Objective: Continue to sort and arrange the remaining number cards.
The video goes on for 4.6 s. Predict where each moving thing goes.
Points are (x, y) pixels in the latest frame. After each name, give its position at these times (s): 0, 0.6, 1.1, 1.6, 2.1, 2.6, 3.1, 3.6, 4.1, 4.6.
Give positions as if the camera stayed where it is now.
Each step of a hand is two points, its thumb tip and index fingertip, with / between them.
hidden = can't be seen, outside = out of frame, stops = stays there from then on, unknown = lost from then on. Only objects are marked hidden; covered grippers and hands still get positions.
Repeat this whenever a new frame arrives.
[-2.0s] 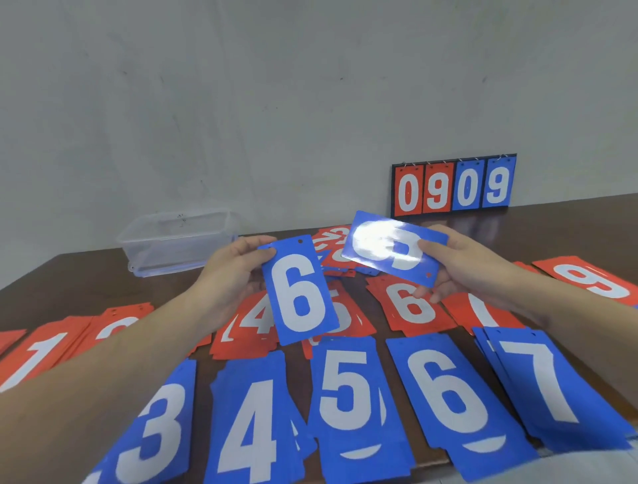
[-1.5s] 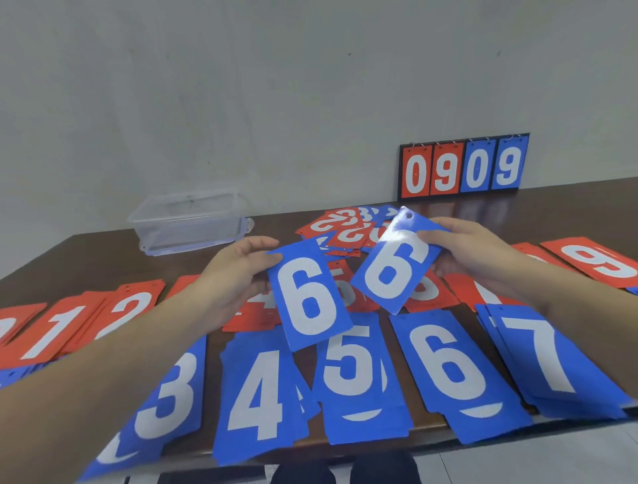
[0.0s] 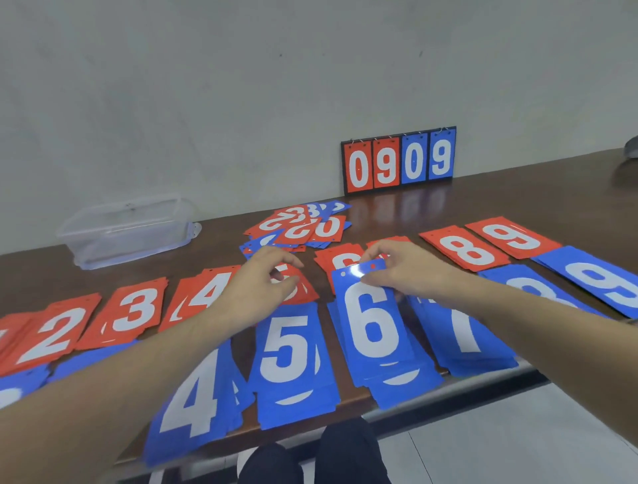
blue 6 card: (371, 317) (389, 335) stops
red 2 card: (297, 233) (297, 233) (297, 233) (294, 230) (307, 231) (313, 228) (315, 218) (308, 214) (279, 211) (191, 252)
blue 3 card: hidden hidden hidden hidden (265, 233) (265, 233) (265, 233) (262, 230) (215, 227) (65, 278)
red 2 card: (271, 224) (271, 224) (271, 224) (268, 224) (262, 226) (257, 228) (256, 226) (253, 230) stops
left hand: (297, 274)/(303, 265) (277, 263)/(281, 258) (255, 245)/(261, 239) (270, 231)/(270, 220) (262, 229)/(254, 226) (254, 233)/(238, 223) (259, 216)/(250, 218) (266, 241)/(251, 237) (198, 236)/(199, 222) (17, 244)/(26, 245)
right hand: (360, 276)/(363, 267) (346, 266)/(346, 261) (329, 230)/(327, 229) (309, 223)/(305, 213) (301, 236)/(314, 218) (308, 232)/(316, 221) (319, 227)/(317, 220) (313, 225)/(321, 202) (292, 206)/(292, 208) (213, 239)/(213, 233)

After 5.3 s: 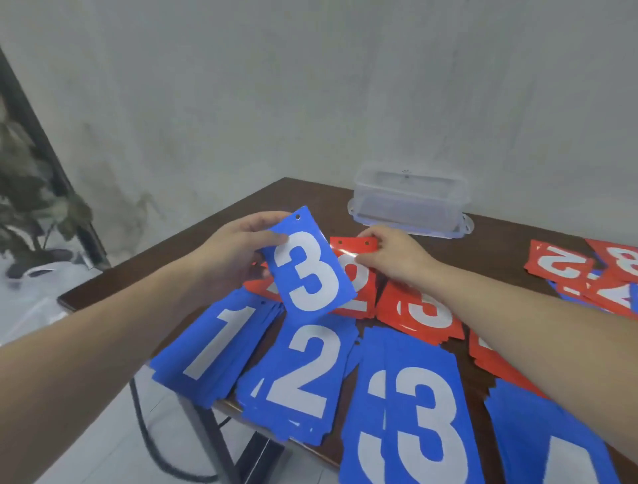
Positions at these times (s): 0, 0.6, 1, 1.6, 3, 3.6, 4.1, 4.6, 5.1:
blue 3 card: (307, 265) (392, 391) (376, 387) stops
red 2 card: (560, 262) (560, 262) (560, 262) (560, 262) (572, 242) (606, 218) (564, 297) (428, 274) (349, 269)
red 8 card: (620, 259) (620, 259) (620, 259) (620, 259) outside outside outside (590, 319) (491, 297)
left hand: (288, 240)/(299, 224) (407, 328)/(415, 324) (457, 305)/(458, 301) (567, 275)/(556, 264) (555, 257)/(560, 233) (555, 255)/(553, 230) (510, 249)/(525, 244) (416, 220)/(408, 212) (354, 230)/(351, 214)
right hand: (356, 256)/(354, 243) (438, 270)/(433, 260) (567, 296)/(560, 288) outside outside outside outside outside/(621, 268) (518, 257)/(501, 253)

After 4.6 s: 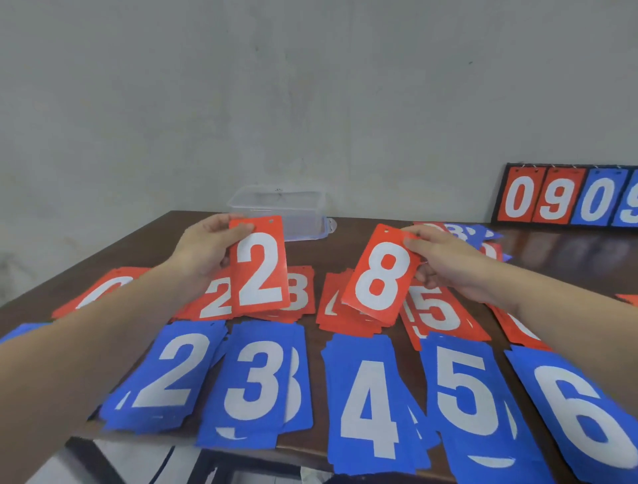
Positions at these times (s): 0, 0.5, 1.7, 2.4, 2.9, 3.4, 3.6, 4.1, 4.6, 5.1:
red 2 card: (259, 265) (216, 284) (210, 290) stops
red 8 card: (383, 273) (330, 275) (535, 293) outside outside stops
red 4 card: (389, 242) (389, 242) (389, 242) (389, 242) (389, 242) (391, 241) (389, 246) (388, 222) (373, 212) (299, 260)
blue 3 card: (452, 256) (452, 256) (452, 256) (452, 256) (452, 256) (454, 255) (450, 258) (463, 235) (475, 250) (414, 283)
left hand: (253, 226)/(251, 222) (219, 245)/(217, 232) (409, 273)/(412, 276) (541, 282)/(549, 282) (460, 255)/(469, 249) (408, 247)/(383, 237) (398, 253)/(385, 239) (387, 240)/(386, 206) (365, 243)/(361, 226) (273, 239)/(278, 229)
right hand: (405, 236)/(395, 235) (343, 241)/(334, 241) (528, 250)/(518, 249) outside (586, 268)/(582, 265) (455, 261)/(460, 240) (451, 265)/(454, 246) (467, 258)/(465, 218) (491, 272)/(499, 229) (427, 244)/(426, 256)

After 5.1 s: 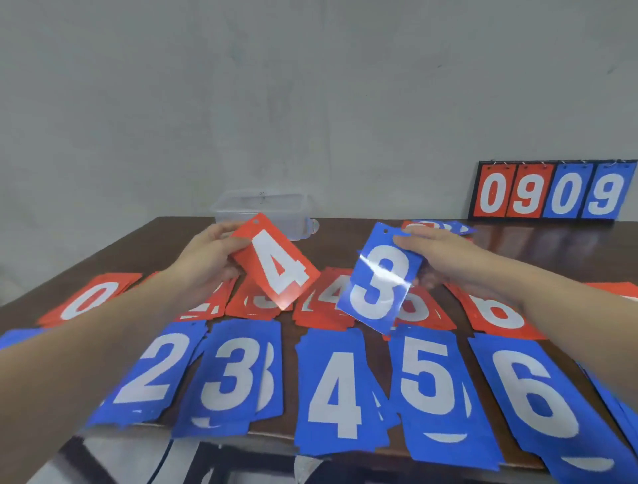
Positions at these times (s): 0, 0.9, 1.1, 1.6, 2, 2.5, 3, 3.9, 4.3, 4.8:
red 4 card: (275, 260) (208, 290) (246, 288) (332, 288) (334, 296) stops
blue 3 card: (381, 277) (248, 364) stops
red 7 card: (402, 252) (402, 252) (402, 252) (402, 252) (402, 252) (405, 254) (406, 243) (464, 253) (560, 281) (558, 316)
red 0 card: (413, 230) (413, 230) (413, 230) (413, 230) (413, 230) (415, 231) (418, 228) (568, 241) outside (613, 278)
left hand: (249, 241)/(252, 231) (191, 260)/(187, 250) (234, 260)/(230, 250) (331, 265)/(330, 253) (367, 254)/(365, 249) (414, 259)/(397, 243) (403, 251)/(399, 237) (446, 228)/(445, 231) (527, 252)/(540, 244) (534, 276)/(532, 264)
right hand: (392, 241)/(391, 252) (257, 328)/(255, 306) (303, 291)/(300, 285) (418, 263)/(413, 259) (441, 247)/(435, 242) (420, 242)/(420, 225) (440, 229)/(431, 227) (612, 240)/(623, 223) outside outside

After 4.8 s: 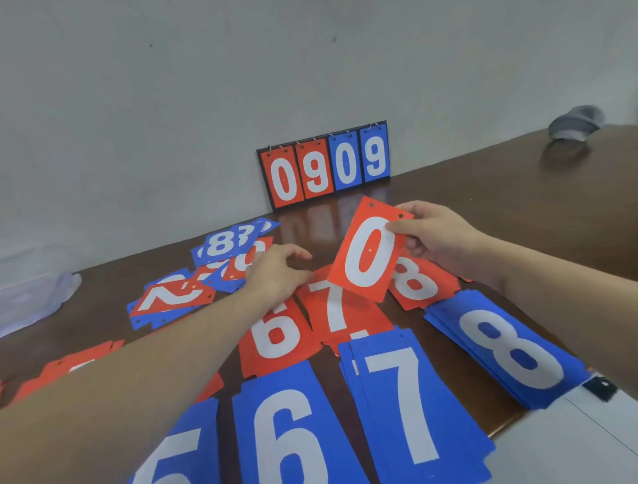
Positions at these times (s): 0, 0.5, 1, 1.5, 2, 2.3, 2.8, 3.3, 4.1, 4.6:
red 0 card: (370, 250) (220, 295) outside outside outside outside stops
red 2 card: (171, 296) (171, 296) (171, 296) (171, 296) (171, 296) (171, 296) (171, 296) (182, 293) (96, 285) outside
red 0 card: (251, 257) (251, 257) (251, 257) (251, 257) (251, 257) (251, 257) (249, 259) (247, 260) (210, 246) (131, 298)
left hand: (314, 269)/(311, 255) (145, 310)/(140, 301) outside outside outside outside (136, 301)/(131, 287) (179, 298)/(176, 272) (79, 306)/(83, 280) outside
right hand: (388, 227)/(385, 219) (217, 258)/(222, 248) outside outside outside outside (207, 266)/(202, 258) (235, 274)/(246, 243) (219, 279)/(229, 247) (153, 270)/(151, 272)

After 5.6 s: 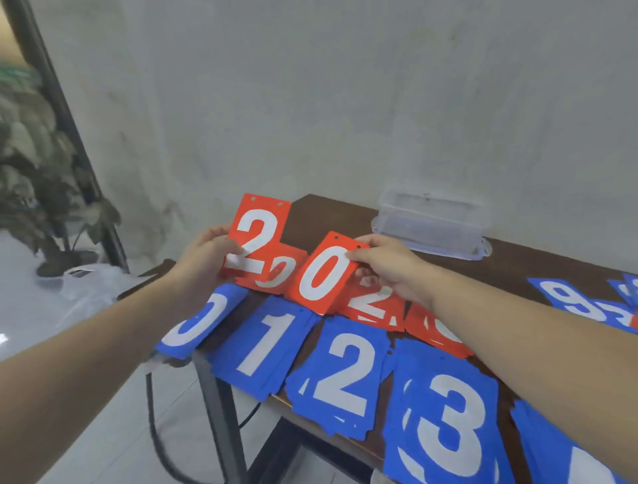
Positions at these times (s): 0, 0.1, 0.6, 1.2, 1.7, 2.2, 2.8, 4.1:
red 2 card: (255, 237) (244, 239) (273, 259) (382, 290) (392, 281) hidden hidden hidden
red 0 card: (325, 271) (303, 264) (293, 268) (282, 274) stops
blue 6 card: (568, 298) (568, 298) (568, 298) (568, 298) (568, 298) (573, 301) (593, 300) (615, 296)
left hand: (241, 254)/(245, 236) (228, 252)/(234, 236) (261, 271)/(267, 237) (375, 292)/(384, 255) (486, 289)/(491, 278) (594, 312)/(574, 288) (595, 308)/(593, 294) (587, 298)/(584, 286)
right hand: (346, 255)/(346, 249) (326, 248)/(326, 242) (308, 251)/(316, 242) (464, 265)/(459, 258) (596, 300)/(592, 295) outside outside outside

